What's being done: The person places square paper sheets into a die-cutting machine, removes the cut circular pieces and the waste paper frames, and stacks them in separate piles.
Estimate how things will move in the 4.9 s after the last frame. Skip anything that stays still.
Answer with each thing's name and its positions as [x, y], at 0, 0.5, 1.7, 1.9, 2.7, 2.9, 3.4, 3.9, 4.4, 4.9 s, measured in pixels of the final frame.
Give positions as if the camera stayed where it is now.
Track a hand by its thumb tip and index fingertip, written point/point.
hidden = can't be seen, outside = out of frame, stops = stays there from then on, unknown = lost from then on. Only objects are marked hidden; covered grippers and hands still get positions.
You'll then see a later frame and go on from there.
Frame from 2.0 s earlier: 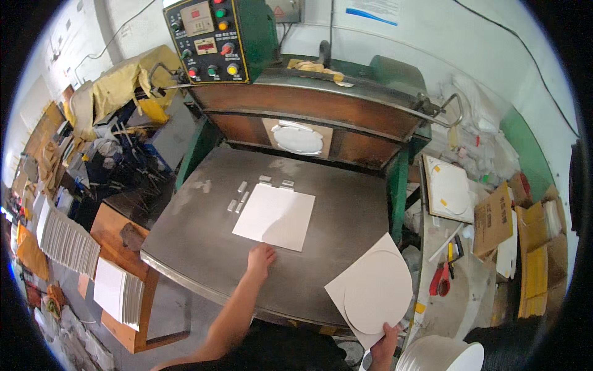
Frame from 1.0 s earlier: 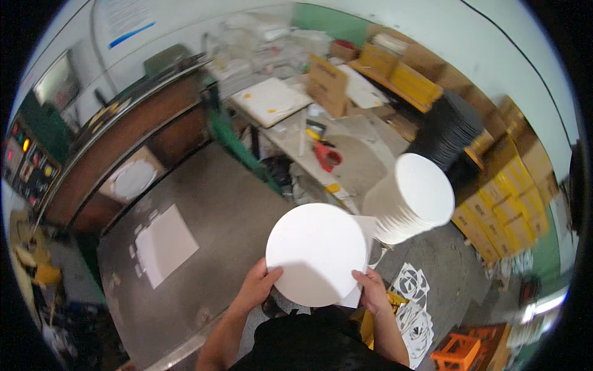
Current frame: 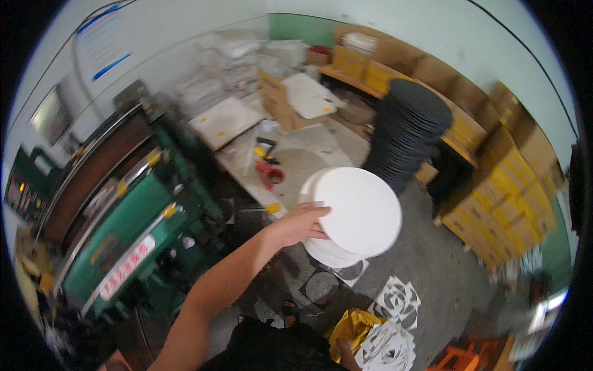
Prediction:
white square paper sheet: [125, 251] [125, 251] [125, 251] [125, 251] [127, 226] [165, 218] [175, 246] [205, 288] [319, 309] [411, 359]
white paper disc: hidden hidden hidden hidden hidden hidden hidden [238, 273] [241, 222] [353, 209]
white square paper sheet: hidden hidden outside [123, 367] [135, 273] [132, 260] [129, 258] stops
left hand: [327, 209]/[327, 210] [183, 348]/[183, 345] outside outside [150, 285]/[151, 279] [146, 273]/[147, 269] [152, 240]/[139, 233] [162, 263]/[172, 264] [203, 243]/[211, 231] [321, 210]/[325, 209]
right hand: [344, 337]/[345, 340] [309, 285]/[310, 292] [179, 309]/[181, 305] [130, 255]/[134, 252] [158, 218]/[158, 216] [204, 213]/[206, 210] [222, 258]/[225, 245] [253, 293]/[254, 285] [354, 316]/[350, 315] [389, 357]/[393, 358]

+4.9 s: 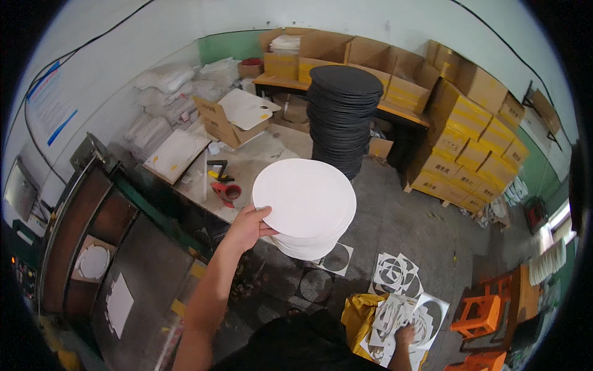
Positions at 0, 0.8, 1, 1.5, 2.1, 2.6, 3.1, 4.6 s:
white square paper sheet: [120, 305] hidden hidden hidden hidden [132, 303] [127, 279] [247, 291]
white square paper sheet: hidden hidden hidden hidden hidden outside [125, 326] [121, 305]
left hand: [271, 206]/[276, 205] outside outside outside unknown
right hand: [403, 327]/[408, 326] [298, 289]/[301, 290] [276, 304]/[279, 303] [252, 318]/[257, 318] [161, 337]/[163, 336] [131, 283]/[138, 282] [134, 266]/[133, 265] [269, 300]/[264, 299]

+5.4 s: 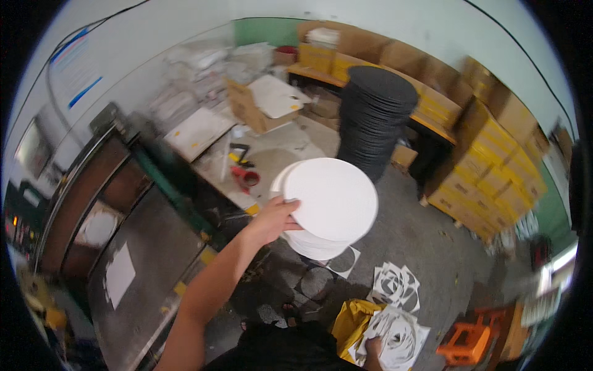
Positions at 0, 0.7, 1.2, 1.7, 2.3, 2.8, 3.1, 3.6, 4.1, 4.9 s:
white paper disc: [330, 199] hidden hidden hidden [334, 187] stops
white square paper sheet: [120, 275] [120, 275] [120, 275] [120, 275] [120, 275] [122, 281] [116, 266] [187, 251] [185, 285] [416, 297]
white paper disc: hidden hidden hidden hidden hidden hidden hidden [198, 240] [203, 271] [277, 200]
white square paper sheet: hidden hidden outside outside outside [155, 344] [138, 308] [126, 278] [120, 277] [118, 278]
left hand: [300, 200]/[302, 200] outside outside outside outside [171, 368]/[173, 364] [155, 327]/[157, 322] [146, 289]/[140, 292] [150, 257]/[142, 252] [232, 212]/[242, 199]
right hand: [369, 339]/[378, 338] [285, 286]/[287, 288] [178, 346]/[184, 341] unknown

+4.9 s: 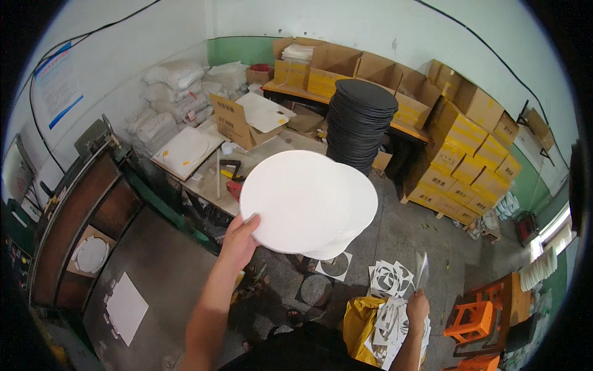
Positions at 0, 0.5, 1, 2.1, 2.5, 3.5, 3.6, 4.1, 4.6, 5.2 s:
white paper disc: [296, 201] [333, 197] [329, 194] stops
white square paper sheet: [126, 309] [126, 309] hidden hidden hidden [129, 307] [122, 292] [203, 262] [204, 288] [268, 298]
white square paper sheet: hidden hidden hidden hidden hidden [161, 345] [147, 330] [123, 307] stops
left hand: [257, 216]/[261, 204] [303, 196]/[303, 199] [230, 326]/[222, 325] outside unknown
right hand: [415, 293]/[417, 297] [365, 332]/[365, 334] [320, 279]/[319, 282] [278, 310]/[281, 310] [240, 339]/[242, 334] [136, 289]/[137, 290] [132, 272]/[131, 273] [232, 251]/[230, 246] [243, 297]/[242, 285] [295, 297]/[288, 295]

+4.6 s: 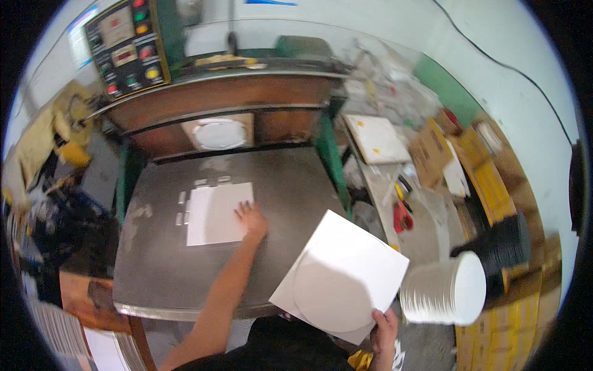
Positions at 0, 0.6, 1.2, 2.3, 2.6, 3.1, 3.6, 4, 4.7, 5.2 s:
white square paper sheet: [340, 276] [366, 319] outside hidden hidden hidden hidden hidden hidden hidden
white paper disc: hidden [368, 301] [471, 291] hidden hidden hidden [469, 288] stops
white square paper sheet: [221, 213] [233, 218] [233, 218] hidden hidden hidden hidden [220, 209] [315, 194] [348, 266]
white square paper sheet: hidden hidden hidden [116, 359] [119, 351] outside [69, 350] [198, 317] [223, 214] [222, 212]
left hand: [262, 214]/[256, 204] [335, 296]/[334, 292] [462, 282]/[458, 282] outside outside outside unknown
right hand: [375, 313]/[376, 301] [385, 334]/[379, 328] outside [344, 322]/[345, 324] [330, 310]/[329, 311] [336, 327]/[334, 325] [290, 256]/[282, 248] [257, 197]/[259, 201] [351, 212]/[345, 205] [379, 288]/[379, 282]

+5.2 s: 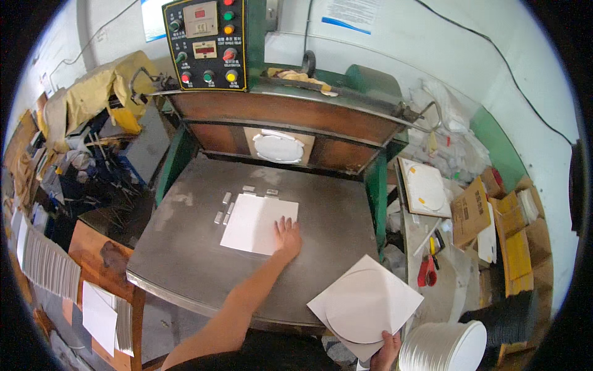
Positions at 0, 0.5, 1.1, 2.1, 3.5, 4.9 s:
white square paper sheet: [365, 307] [360, 329] [379, 366] hidden hidden hidden
white paper disc: hidden hidden [361, 349] [469, 359] hidden hidden
white square paper sheet: [259, 224] [267, 227] [267, 227] hidden hidden [341, 228]
white square paper sheet: [99, 316] [99, 316] hidden hidden [111, 354] [261, 225]
left hand: [297, 235]/[295, 223] [322, 291]/[326, 295] [346, 340]/[348, 334] [466, 345]/[461, 345] [126, 370]/[128, 365] [257, 249]/[261, 246]
right hand: [386, 334]/[388, 328] [376, 364]/[379, 357] outside/[366, 365] outside [312, 348]/[313, 348] [369, 255]/[364, 248]

